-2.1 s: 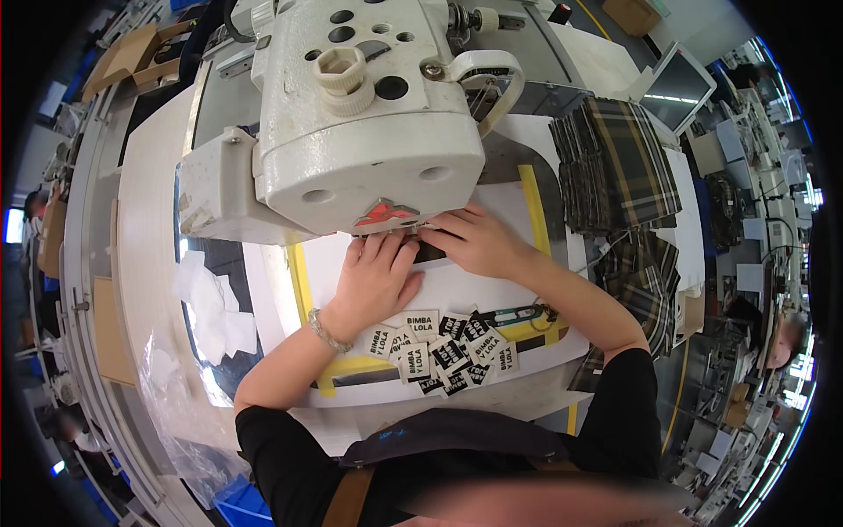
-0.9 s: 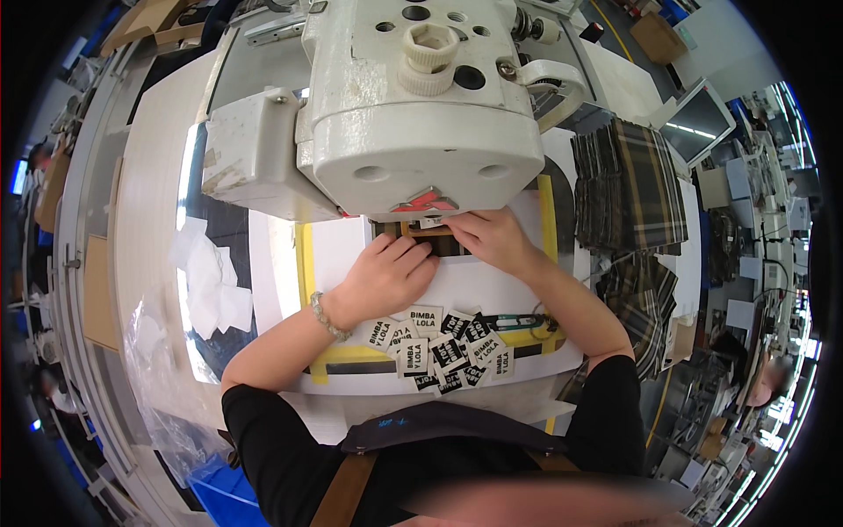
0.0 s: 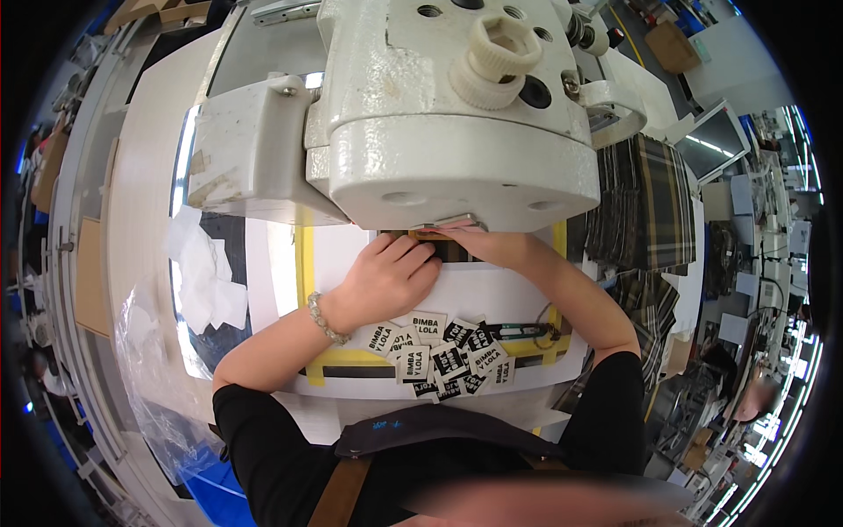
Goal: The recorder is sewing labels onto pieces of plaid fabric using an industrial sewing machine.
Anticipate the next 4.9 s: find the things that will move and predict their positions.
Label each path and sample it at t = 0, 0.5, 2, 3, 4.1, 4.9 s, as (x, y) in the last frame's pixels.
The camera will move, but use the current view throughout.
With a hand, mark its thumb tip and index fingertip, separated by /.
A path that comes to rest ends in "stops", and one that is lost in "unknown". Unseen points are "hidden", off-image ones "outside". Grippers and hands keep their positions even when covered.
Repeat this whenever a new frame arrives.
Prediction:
left hand: (423, 278)/(430, 267) (425, 275)/(436, 254) (419, 268)/(436, 255) (416, 269)/(425, 262) (417, 270)/(427, 262) (421, 264)/(434, 236)
right hand: (439, 232)/(428, 216) (454, 241)/(437, 226) (456, 250)/(441, 232) (474, 240)/(476, 235) (461, 238)/(454, 231) (452, 237)/(447, 225)

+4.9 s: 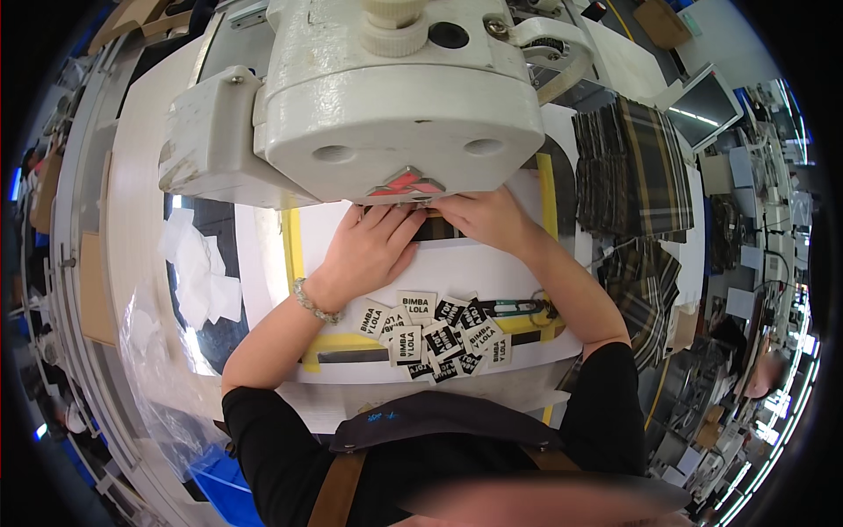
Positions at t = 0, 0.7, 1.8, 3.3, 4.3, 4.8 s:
left hand: (409, 244)/(419, 215) (408, 245)/(418, 209) (426, 247)/(429, 204) (399, 232)/(385, 183) (388, 227)/(392, 217) (402, 241)/(412, 231)
right hand: (438, 215)/(431, 203) (444, 208)/(448, 203) (452, 230)/(448, 217) (430, 223)/(420, 208) (427, 225)/(418, 209) (427, 232)/(418, 209)

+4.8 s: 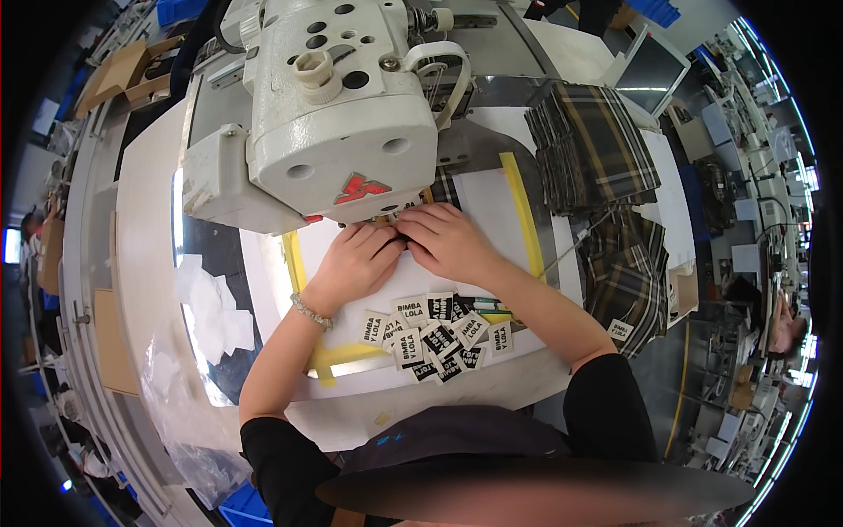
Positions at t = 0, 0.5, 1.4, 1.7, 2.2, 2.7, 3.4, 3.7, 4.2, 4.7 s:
white BIMBA Y LOLA label: (393, 217) hidden hidden hidden hidden (408, 208) (405, 213) (400, 214) (402, 214) (397, 219)
left hand: (392, 256)/(399, 245) (403, 253)/(410, 223) (383, 269)/(371, 226) (379, 267)/(369, 228) (390, 268)/(369, 224) (383, 266)/(365, 220) unknown
right hand: (414, 244)/(401, 225) (433, 243)/(424, 220) (415, 255)/(410, 241) (410, 253)/(406, 242) (407, 255)/(403, 244) (415, 248)/(409, 241) (415, 255)/(406, 242) (414, 254)/(406, 241) (413, 248)/(407, 240) (412, 239)/(402, 222)

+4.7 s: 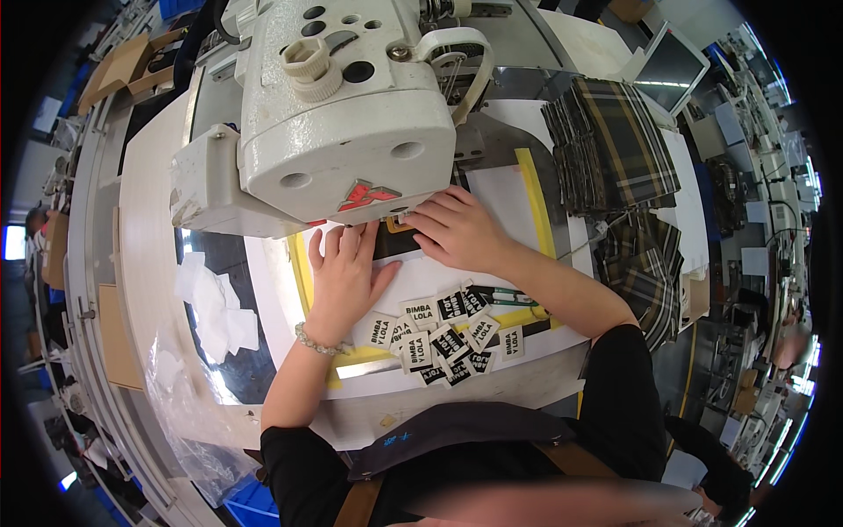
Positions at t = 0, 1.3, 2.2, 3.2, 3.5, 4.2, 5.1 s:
left hand: (393, 264)/(372, 219) (384, 256)/(365, 214) (382, 254)/(361, 217) (391, 258)/(389, 226) (392, 252)/(397, 227) (396, 250)/(411, 232) (396, 243)/(409, 223)
right hand: (421, 238)/(410, 220) (415, 224)/(408, 212) (424, 222)/(413, 212) (442, 246)/(435, 239) (445, 247)/(439, 240) (449, 241)/(437, 235) (439, 242)/(436, 239)

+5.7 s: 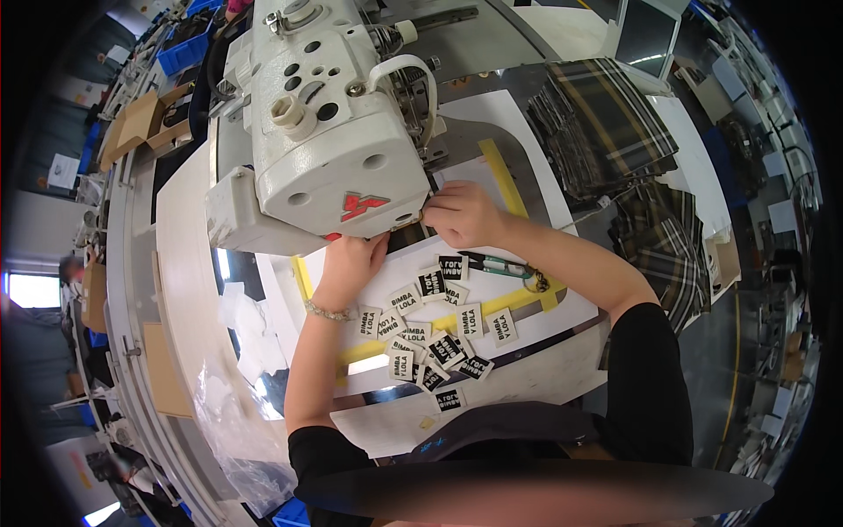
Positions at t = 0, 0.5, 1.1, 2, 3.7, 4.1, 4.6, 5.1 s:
plaid fabric piece: (407, 235) (407, 235) (407, 235) (410, 218) (380, 228) (389, 229) (434, 266) (362, 381)
white BIMBA Y LOLA label: hidden hidden (402, 205) (402, 205) hidden hidden (448, 272) (388, 347)
green and black thread snips: (498, 265) (498, 265) (503, 267) (547, 253) (448, 210) (437, 211) (491, 277) (449, 232)
left hand: (382, 241)/(386, 228) (374, 238)/(384, 220) (366, 301)/(372, 269) (364, 252)/(377, 244) (383, 249)/(387, 242) (386, 248)/(386, 244) (410, 294)/(417, 282) (388, 383)/(403, 369)
right hand: (433, 223)/(433, 222) (431, 205)/(429, 206) (510, 273)/(511, 245) (536, 251)/(547, 232) (443, 226)/(436, 198) (437, 219)/(442, 208) (494, 281)/(491, 268) (452, 252)/(444, 222)

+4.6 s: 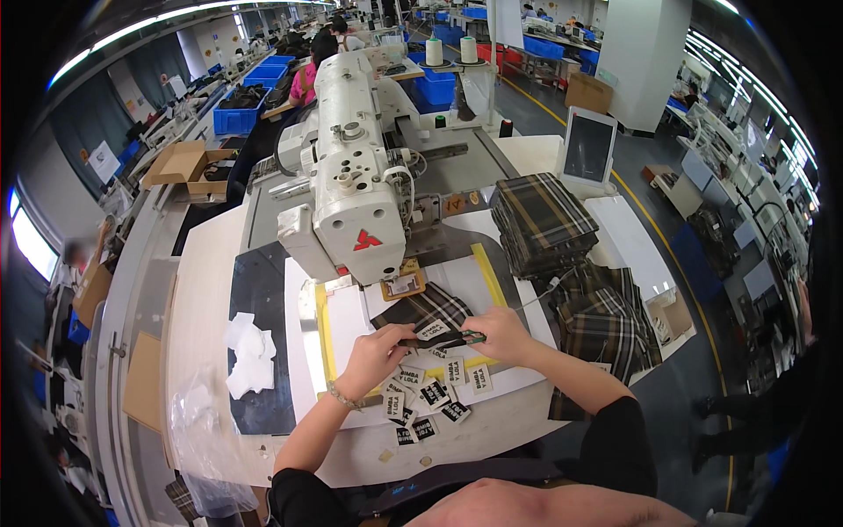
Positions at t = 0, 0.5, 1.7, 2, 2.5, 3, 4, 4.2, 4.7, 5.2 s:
plaid fabric piece: (424, 314) (374, 363) (339, 339) (387, 357) (416, 382) (417, 372) (437, 373) stops
white BIMBA Y LOLA label: (432, 331) (386, 369) (386, 376) (385, 379) (425, 420) (426, 401) (437, 401) stops
green and black thread snips: (464, 337) (435, 299) (525, 287) (533, 293) stops
left hand: (402, 347)/(409, 336) (380, 404)/(395, 389) (283, 336)/(285, 333) (320, 388)/(337, 390) (399, 445)/(391, 439) (401, 424)/(397, 419) (408, 414)/(429, 390) stops
right hand: (466, 342)/(464, 331) (436, 314)/(432, 292) (509, 289)/(515, 281) (464, 347)/(419, 391) (455, 363)/(431, 371) (451, 388)/(435, 377) (450, 386)/(438, 372) (450, 385)/(437, 372) (453, 388)/(439, 377) (450, 383)/(432, 355)

